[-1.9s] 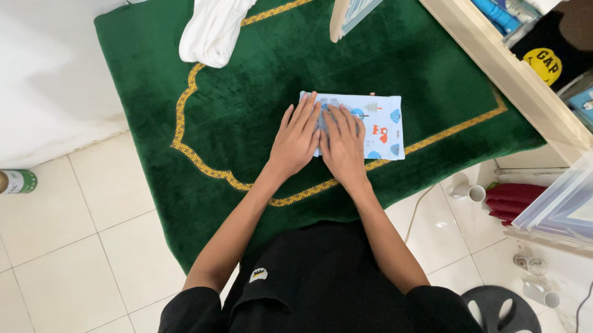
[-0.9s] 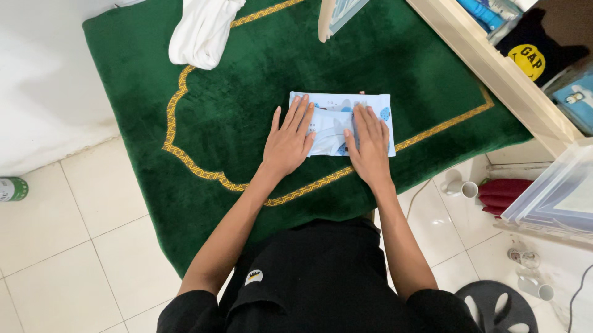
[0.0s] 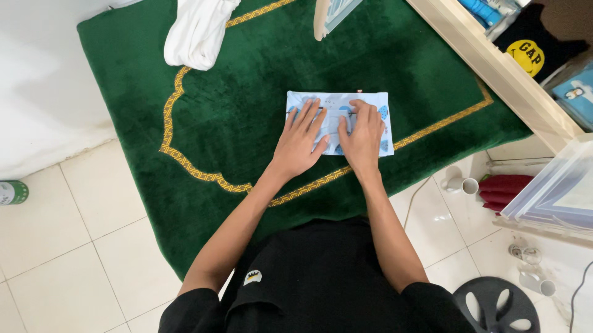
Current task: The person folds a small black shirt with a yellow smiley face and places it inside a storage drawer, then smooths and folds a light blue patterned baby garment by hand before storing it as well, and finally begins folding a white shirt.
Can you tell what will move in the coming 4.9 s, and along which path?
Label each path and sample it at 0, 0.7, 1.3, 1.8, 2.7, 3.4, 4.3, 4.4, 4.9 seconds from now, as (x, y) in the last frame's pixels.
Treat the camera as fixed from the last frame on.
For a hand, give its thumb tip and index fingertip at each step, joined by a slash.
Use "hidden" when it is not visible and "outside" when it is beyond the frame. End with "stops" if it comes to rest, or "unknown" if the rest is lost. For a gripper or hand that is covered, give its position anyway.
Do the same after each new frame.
left hand: (326, 139)/(323, 111) (325, 130)/(324, 103) (325, 129)/(323, 101) (324, 129)/(323, 100) (294, 137)/(296, 107) (294, 108)/(290, 101) (296, 101)/(290, 98) (295, 101)/(289, 98) (282, 95)/(277, 90)
right hand: (342, 120)/(351, 103) (337, 126)/(345, 99) (376, 124)/(393, 99) (331, 124)/(340, 99) (372, 133)/(391, 111) (289, 169)/(301, 140) (290, 152)/(295, 138) (291, 152)/(294, 140) (284, 152)/(286, 144)

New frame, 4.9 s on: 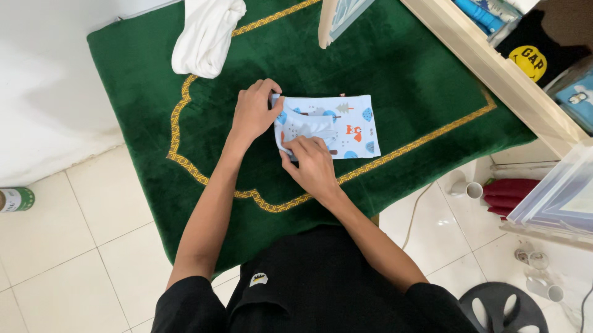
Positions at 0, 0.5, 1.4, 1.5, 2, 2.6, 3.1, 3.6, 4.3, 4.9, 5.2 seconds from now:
light blue patterned baby garment: (326, 127) (341, 123) (353, 124) (353, 124) (348, 126) (331, 119) (332, 118) (327, 118) (329, 116) (325, 121) (317, 124)
left hand: (282, 99)/(277, 94) (321, 99)/(332, 82) (350, 96)/(346, 89) (344, 97)/(339, 91) (333, 106)/(328, 98) (306, 120)/(295, 103) (305, 113)/(296, 100) (307, 98)/(300, 94) (316, 105)/(314, 87) (317, 125)/(317, 98) (298, 132)/(296, 104)
right hand: (284, 154)/(286, 147) (344, 138)/(346, 132) (377, 145)/(380, 136) (379, 143)/(384, 138) (367, 143)/(376, 141) (358, 108)/(361, 98) (361, 111)/(369, 99) (350, 107)/(361, 101) (348, 108)/(353, 89) (329, 126)/(336, 99) (336, 126)/(346, 101)

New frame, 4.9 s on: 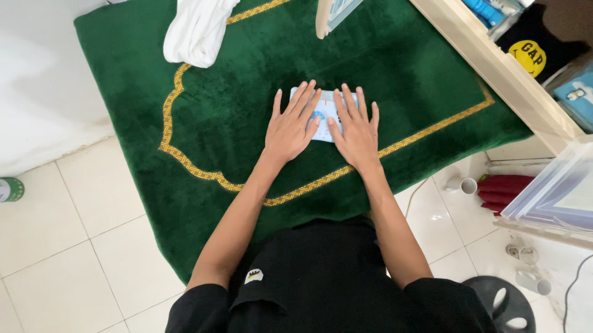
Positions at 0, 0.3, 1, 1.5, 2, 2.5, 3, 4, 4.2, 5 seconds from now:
left hand: (317, 119)/(318, 91) (298, 126)/(296, 97) (291, 143)/(283, 136) (293, 145)/(286, 138) (298, 97)/(295, 87) (301, 93)/(296, 93) (304, 93)/(296, 78) (299, 115)/(301, 88) (293, 120)/(289, 97) (295, 139)/(292, 129)
right hand: (330, 120)/(337, 93) (336, 120)/(347, 95) (348, 150)/(352, 139) (355, 148)/(356, 144) (350, 97)/(355, 94) (355, 94)/(361, 93) (349, 100)/(354, 88) (344, 119)/(360, 94) (353, 125)/(365, 103) (354, 145)/(356, 137)

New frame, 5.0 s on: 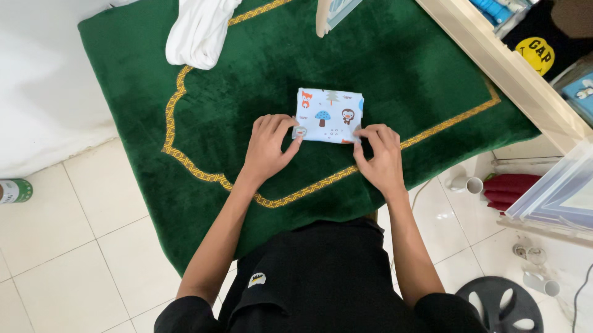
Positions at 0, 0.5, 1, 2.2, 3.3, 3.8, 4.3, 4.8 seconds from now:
light blue patterned baby garment: (329, 116) (332, 114) (339, 112) (545, 88) outside (545, 47) stops
left hand: (299, 137)/(296, 127) (308, 108)/(297, 104) (315, 105)/(308, 101) (501, 83)/(524, 61) outside outside (552, 68)/(574, 50) (391, 94)/(398, 83)
right hand: (357, 143)/(360, 134) (352, 115)/(368, 107) (358, 111)/(372, 105) (563, 113)/(583, 105) outside outside (582, 73)/(585, 61) (409, 84)/(407, 73)

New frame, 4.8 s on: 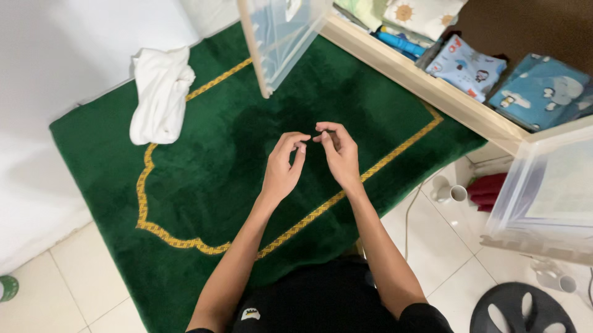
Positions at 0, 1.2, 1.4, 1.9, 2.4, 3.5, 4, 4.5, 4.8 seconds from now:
white shirt with navy bow tie: (161, 94) (161, 94) (167, 101) (173, 96) (175, 101) (197, 110) (197, 118) (205, 137) (227, 145)
left hand: (304, 147)/(307, 137) (141, 146)/(119, 132) (147, 142)/(114, 130) (143, 143)/(128, 127) (133, 142)/(124, 129) (154, 120)/(146, 108) (155, 132)/(146, 114) (173, 146)/(168, 133) (205, 165)/(206, 149)
right hand: (322, 134)/(318, 125) (183, 144)/(176, 141) (172, 141)/(164, 135) (143, 101)/(156, 76) (161, 107)/(160, 84) (168, 119)/(160, 88) (178, 116)/(173, 92) (188, 146)/(187, 125) (212, 178)/(208, 146)

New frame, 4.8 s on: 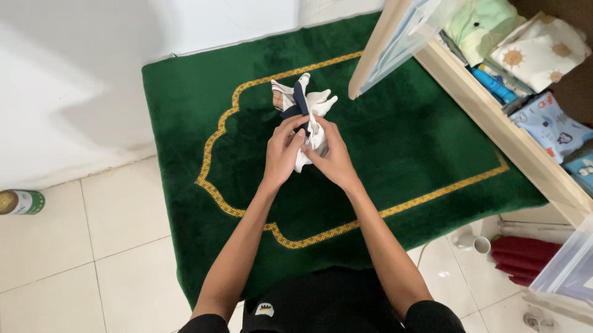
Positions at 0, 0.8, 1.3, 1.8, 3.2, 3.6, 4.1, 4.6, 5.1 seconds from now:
white shirt with navy bow tie: (307, 117) (359, 161) (371, 169) (375, 165) (367, 166) stops
left hand: (303, 133)/(309, 119) (333, 167)/(338, 152) (356, 168)/(366, 151) (350, 166)/(354, 152) (354, 168)/(354, 159) (343, 173)/(346, 156) (324, 190)/(329, 174) (339, 182)/(337, 174) (357, 181)/(363, 159)
right hand: (304, 148)/(313, 116) (388, 163)/(392, 154) (435, 161)/(444, 158) (386, 181)/(392, 166) (375, 191)/(379, 186) (384, 180)/(388, 178) (406, 159)/(411, 159) (382, 174)/(386, 161) (392, 177)/(391, 162)

